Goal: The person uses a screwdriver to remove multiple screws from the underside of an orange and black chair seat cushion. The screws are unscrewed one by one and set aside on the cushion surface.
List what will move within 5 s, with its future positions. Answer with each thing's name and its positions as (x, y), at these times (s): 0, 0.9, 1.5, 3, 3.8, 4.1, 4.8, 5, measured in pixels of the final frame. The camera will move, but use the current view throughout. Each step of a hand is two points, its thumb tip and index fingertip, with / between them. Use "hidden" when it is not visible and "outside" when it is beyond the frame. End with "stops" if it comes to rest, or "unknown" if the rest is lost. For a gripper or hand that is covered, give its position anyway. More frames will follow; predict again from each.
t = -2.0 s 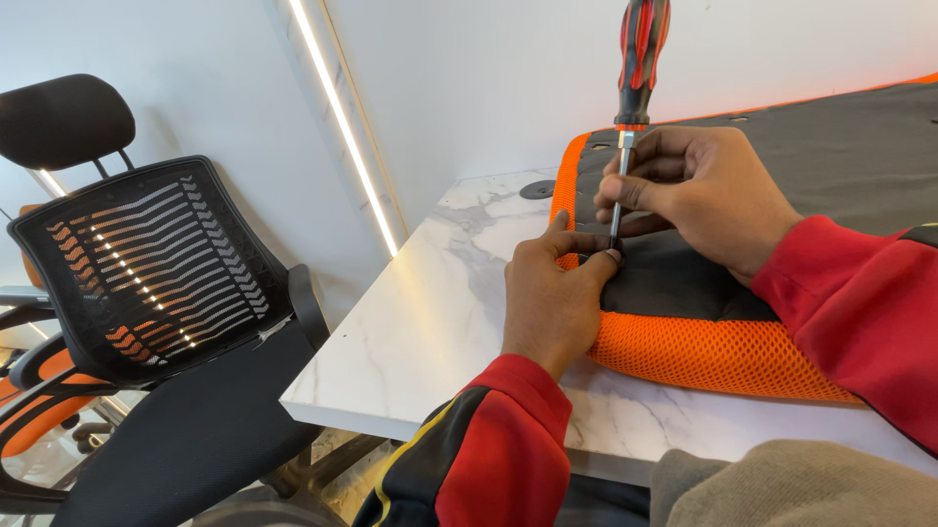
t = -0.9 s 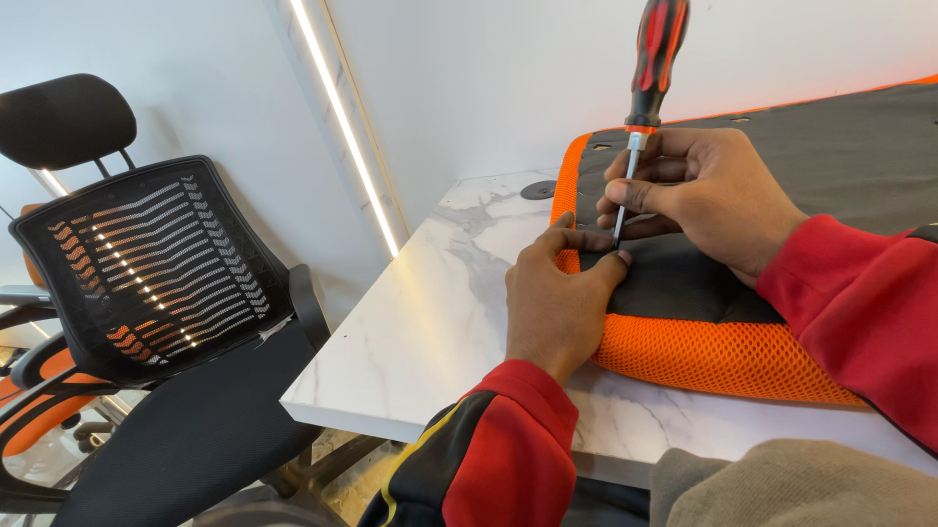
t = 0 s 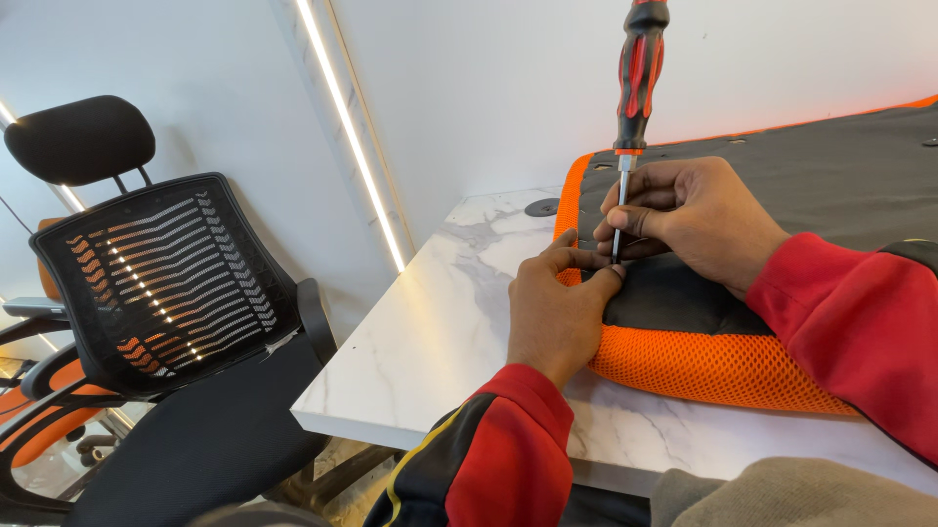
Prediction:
red and black screwdriver: (630, 141) (561, 150) (730, 96) (670, 125) (652, 121) (632, 135) (646, 135) (645, 133)
orange and black seat cushion: (821, 252) (806, 250) (747, 265) stops
left hand: (617, 271)/(611, 268) (573, 283)/(558, 288) (562, 282)/(567, 270) (665, 242)/(642, 234) stops
right hand: (615, 211)/(604, 210) (552, 225)/(558, 225) (679, 156)/(673, 166) (638, 172)/(637, 169) (595, 63)/(647, 88) (612, 174)/(614, 167) (640, 180)/(645, 176) (643, 172)/(639, 175)

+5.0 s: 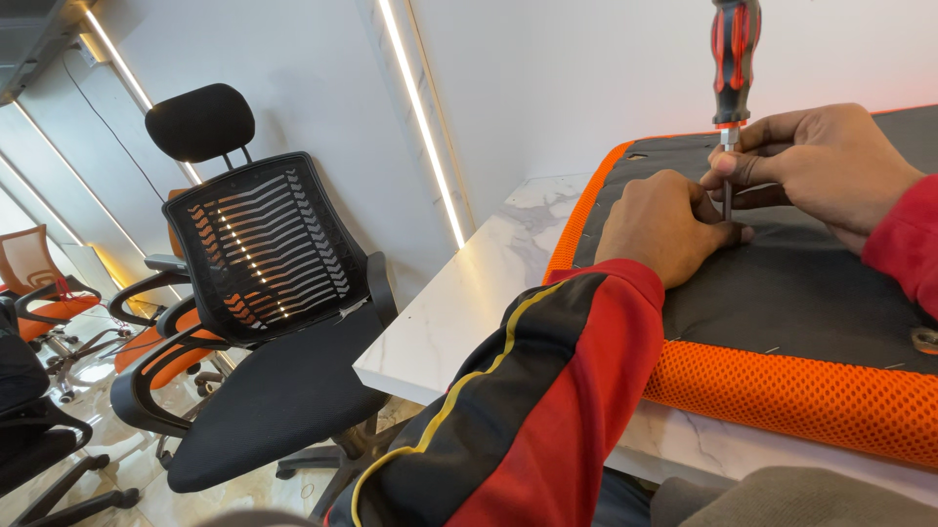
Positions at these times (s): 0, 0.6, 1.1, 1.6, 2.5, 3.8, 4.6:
red and black screwdriver: (730, 114) (750, 110) (761, 108) (750, 107) (745, 106) (758, 98) (745, 98)
left hand: (750, 236)/(719, 231) (737, 238)/(716, 220) (689, 217)/(715, 187) (706, 221)/(717, 182) (707, 227)/(716, 195) (737, 236)/(730, 205) (744, 240)/(727, 204)
right hand: (724, 157)/(720, 161) (733, 186)/(730, 175) (736, 177)/(728, 163) (731, 174)/(726, 160) (737, 160)/(719, 143) stops

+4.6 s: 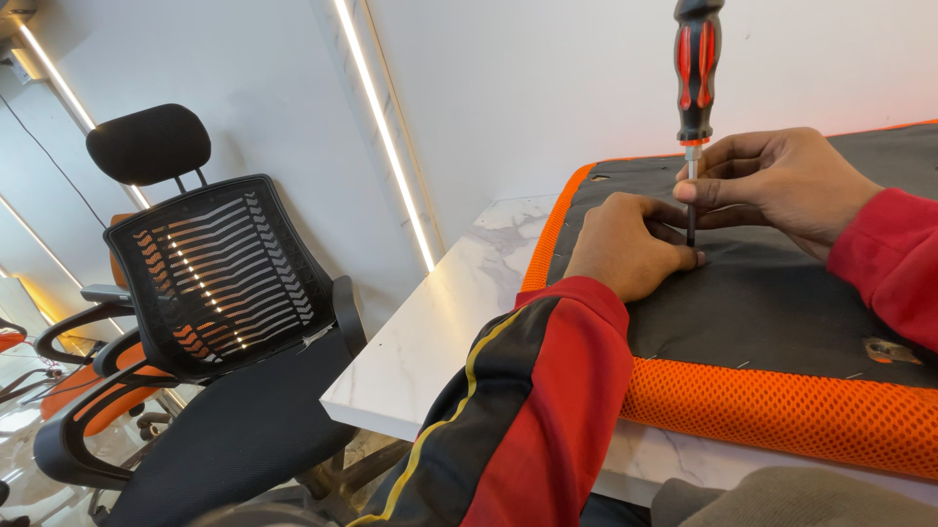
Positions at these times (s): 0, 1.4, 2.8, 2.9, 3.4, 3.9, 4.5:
red and black screwdriver: (695, 129) (695, 125) (711, 119) (705, 120) (697, 121) (684, 131) (706, 127)
left hand: (701, 261)/(684, 227) (696, 260)/(680, 236) (689, 263)/(679, 230) (690, 263)/(680, 232) (693, 263)/(685, 230) (689, 272)/(680, 252) (690, 270)/(677, 224)
right hand: (689, 182)/(687, 177) (691, 179)/(675, 177) (705, 177)/(684, 169) (700, 178)/(679, 173) (685, 197)/(689, 191) (673, 208)/(678, 209) (683, 207)/(681, 208)

